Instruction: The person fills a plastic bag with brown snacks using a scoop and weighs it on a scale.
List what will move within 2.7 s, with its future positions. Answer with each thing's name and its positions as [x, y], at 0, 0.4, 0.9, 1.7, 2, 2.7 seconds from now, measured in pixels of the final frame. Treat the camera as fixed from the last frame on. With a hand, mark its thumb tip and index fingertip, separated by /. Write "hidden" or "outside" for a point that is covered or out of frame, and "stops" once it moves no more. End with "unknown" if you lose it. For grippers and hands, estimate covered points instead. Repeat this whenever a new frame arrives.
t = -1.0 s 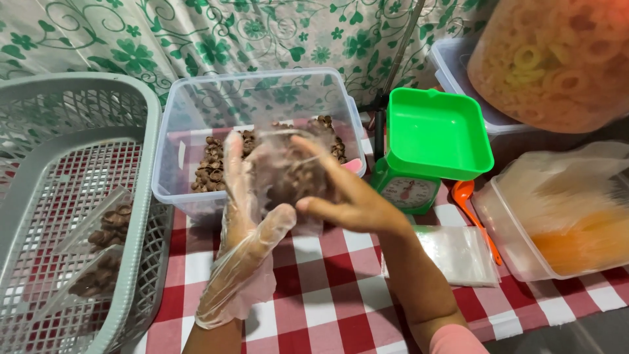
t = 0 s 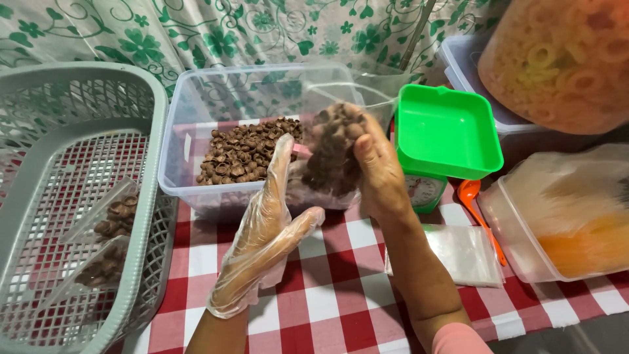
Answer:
clear zip bag of brown snacks: [339, 143] [363, 125] [369, 128] [342, 148] [355, 141] [327, 154]
left hand: [322, 210]/[287, 139] [326, 199]/[312, 161] [321, 195]/[310, 190] [348, 209]/[312, 141] [327, 198]/[299, 146] [344, 216]/[308, 146]
right hand: [363, 139]/[339, 108] [390, 126]/[356, 107] [405, 136]/[364, 105] [373, 156]/[339, 117] [384, 151]/[350, 115] [356, 160]/[323, 130]

